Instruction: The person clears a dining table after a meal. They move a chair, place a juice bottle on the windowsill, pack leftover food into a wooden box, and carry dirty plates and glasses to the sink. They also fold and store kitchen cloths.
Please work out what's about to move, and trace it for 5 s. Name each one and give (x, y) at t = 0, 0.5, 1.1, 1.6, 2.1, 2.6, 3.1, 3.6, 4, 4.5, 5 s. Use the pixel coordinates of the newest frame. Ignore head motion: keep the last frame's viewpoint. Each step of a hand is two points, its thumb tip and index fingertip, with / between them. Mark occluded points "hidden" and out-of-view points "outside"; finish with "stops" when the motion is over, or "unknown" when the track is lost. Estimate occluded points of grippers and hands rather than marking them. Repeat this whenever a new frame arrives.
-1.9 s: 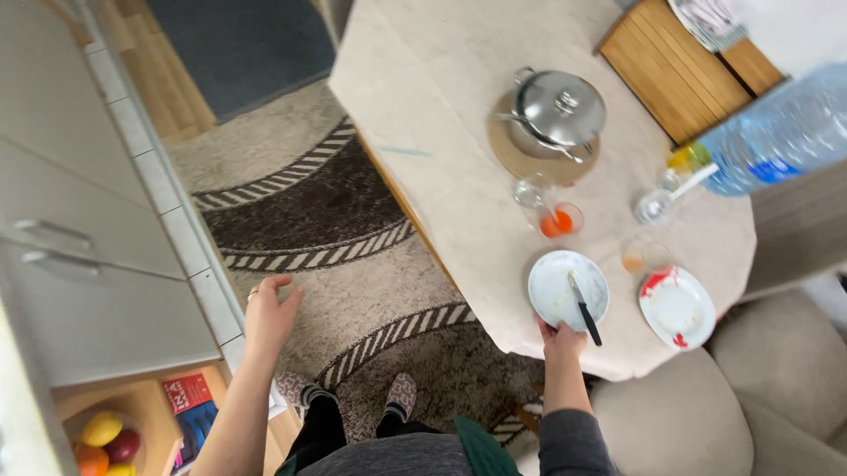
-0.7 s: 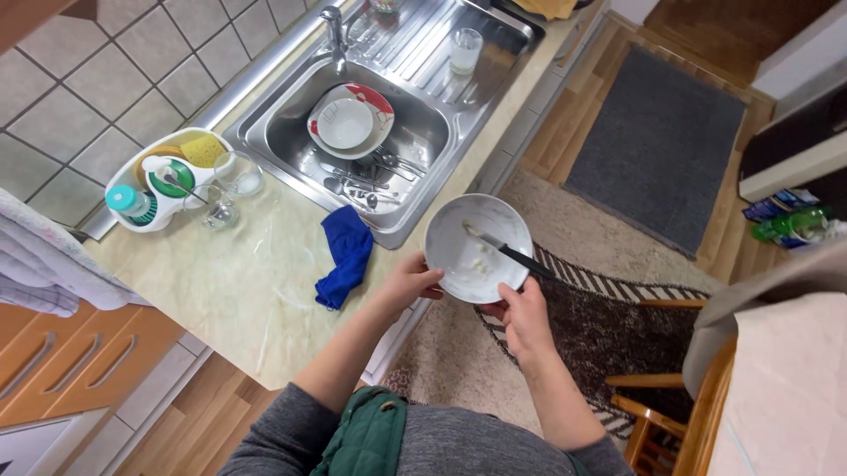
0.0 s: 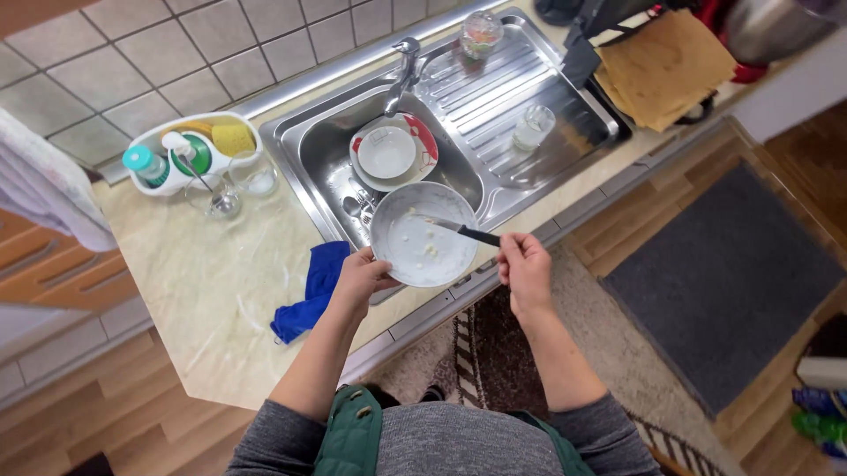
white bowl: (423, 234) (366, 176) (380, 152) (383, 148) (387, 150) (390, 147) (388, 147) (388, 147) (388, 147) hidden hidden
black-handled knife: (463, 230) (479, 189) (451, 195) (433, 201) (424, 212) (427, 216) (427, 216) hidden hidden hidden hidden
left hand: (390, 267)/(392, 255) (355, 208)/(348, 207) (368, 179)/(362, 182) (371, 175)/(364, 180) (377, 178)/(367, 184) (384, 181)/(378, 186) (450, 176)/(447, 192) (509, 194)/(489, 210) (591, 300)/(562, 304) outside outside
right hand: (503, 235)/(501, 240) (508, 204)/(502, 206) (471, 204)/(467, 205) (448, 204)/(445, 206) (442, 230)/(440, 230) (446, 220)/(444, 226) (466, 220)/(466, 216) (509, 261)/(509, 258) (572, 365)/(567, 356) outside outside

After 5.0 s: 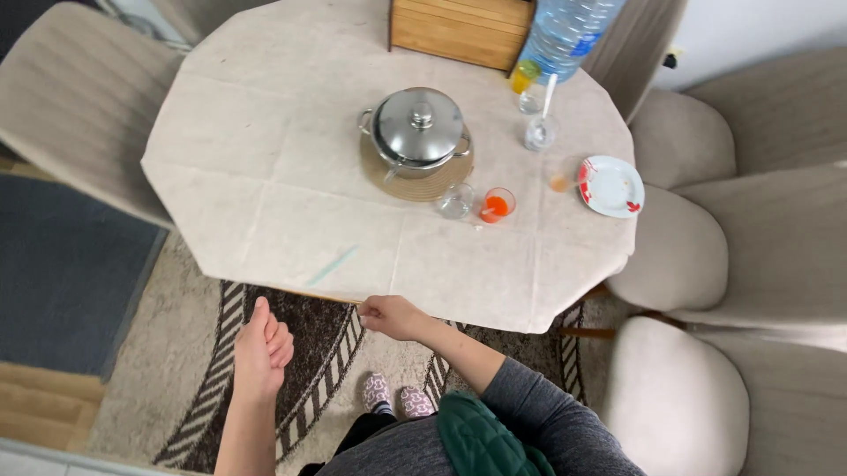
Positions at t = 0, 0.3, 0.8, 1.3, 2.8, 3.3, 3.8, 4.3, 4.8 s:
glass of orange juice with straw: (496, 205) (496, 205) (496, 205) (487, 206) (734, 436) outside outside outside outside
left hand: (262, 300)/(266, 340) (302, 242)/(299, 277) (326, 226)/(322, 250) (375, 250)/(376, 269) (622, 380)/(628, 384) (718, 372)/(719, 375) (798, 383)/(796, 383) (794, 377)/(794, 377) (803, 380)/(802, 380)
right hand: (361, 321)/(360, 315) (412, 297)/(412, 287) (507, 245)/(509, 234) (483, 226)/(485, 186) (683, 441)/(709, 391) outside outside outside outside

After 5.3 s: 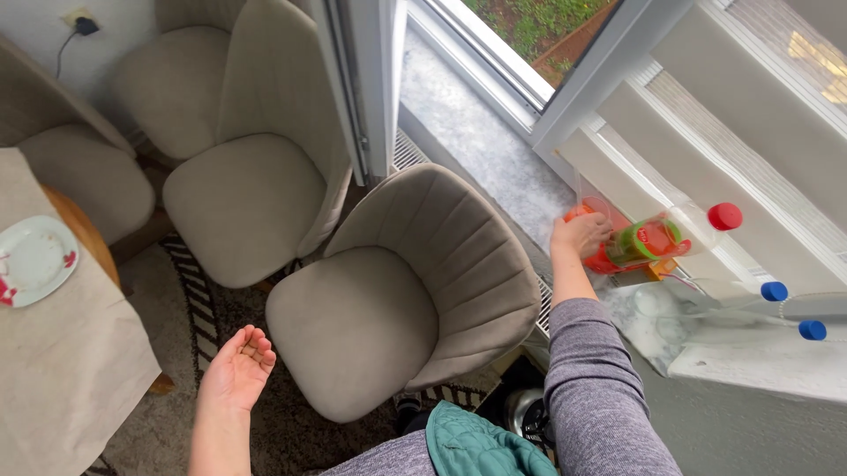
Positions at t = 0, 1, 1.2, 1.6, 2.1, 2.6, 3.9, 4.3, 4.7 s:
glass of orange juice with straw: (580, 216) (499, 295) hidden hidden hidden hidden hidden hidden hidden
white plate with red pattern: (34, 260) (34, 260) (34, 260) (34, 260) (34, 260) (34, 260) (28, 237) outside outside
left hand: (246, 332)/(250, 330) outside outside outside outside outside outside outside outside
right hand: (558, 217)/(600, 219) (239, 321)/(239, 311) (152, 400)/(150, 387) (93, 452)/(95, 438) (33, 396)/(44, 380) (65, 285)/(88, 271) (94, 227)/(109, 225) outside outside

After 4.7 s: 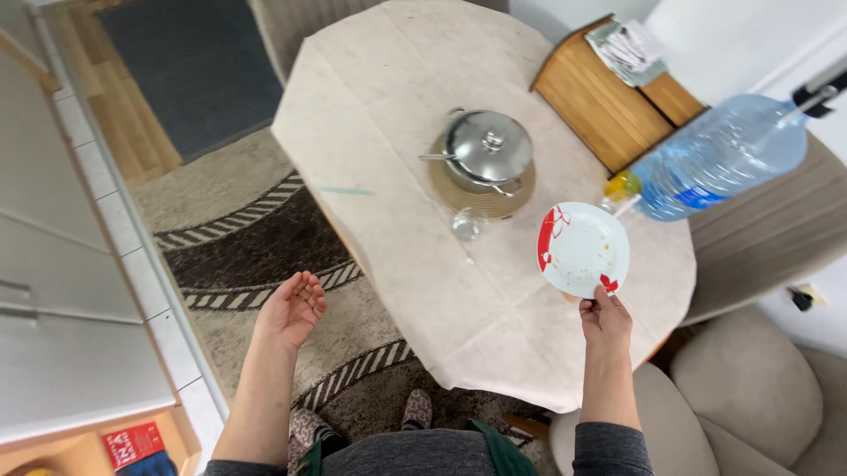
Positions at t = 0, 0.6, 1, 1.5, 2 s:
white plate with red pattern: (582, 249) (366, 220) (219, 228) (41, 256) outside
left hand: (297, 275)/(307, 275) (109, 323)/(117, 321) outside outside outside
right hand: (599, 285)/(602, 289) (392, 240)/(400, 246) (246, 237)/(256, 237) (76, 243)/(86, 239) outside

